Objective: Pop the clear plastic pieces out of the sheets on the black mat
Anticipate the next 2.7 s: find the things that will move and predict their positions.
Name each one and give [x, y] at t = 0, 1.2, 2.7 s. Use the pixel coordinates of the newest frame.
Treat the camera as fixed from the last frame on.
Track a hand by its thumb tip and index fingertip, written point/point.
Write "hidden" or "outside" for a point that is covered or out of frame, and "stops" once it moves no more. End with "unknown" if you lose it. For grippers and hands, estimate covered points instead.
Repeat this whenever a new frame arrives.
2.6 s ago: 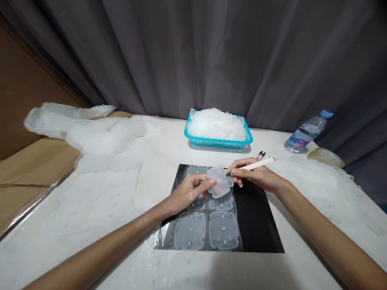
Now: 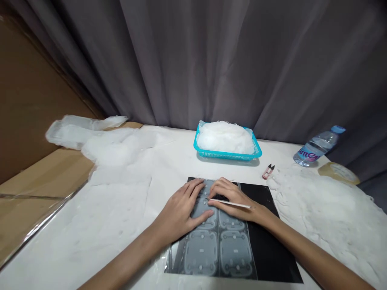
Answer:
white pen-shaped craft knife: [230, 204] [236, 220] [274, 160]
clear square plastic piece: [205, 191] [205, 191] [249, 154]
left hand: [211, 211]/[207, 185] [218, 227]/[214, 193] [215, 227]/[208, 181]
right hand: [210, 203]/[211, 202] [215, 214]/[217, 213] [257, 152]/[248, 154]

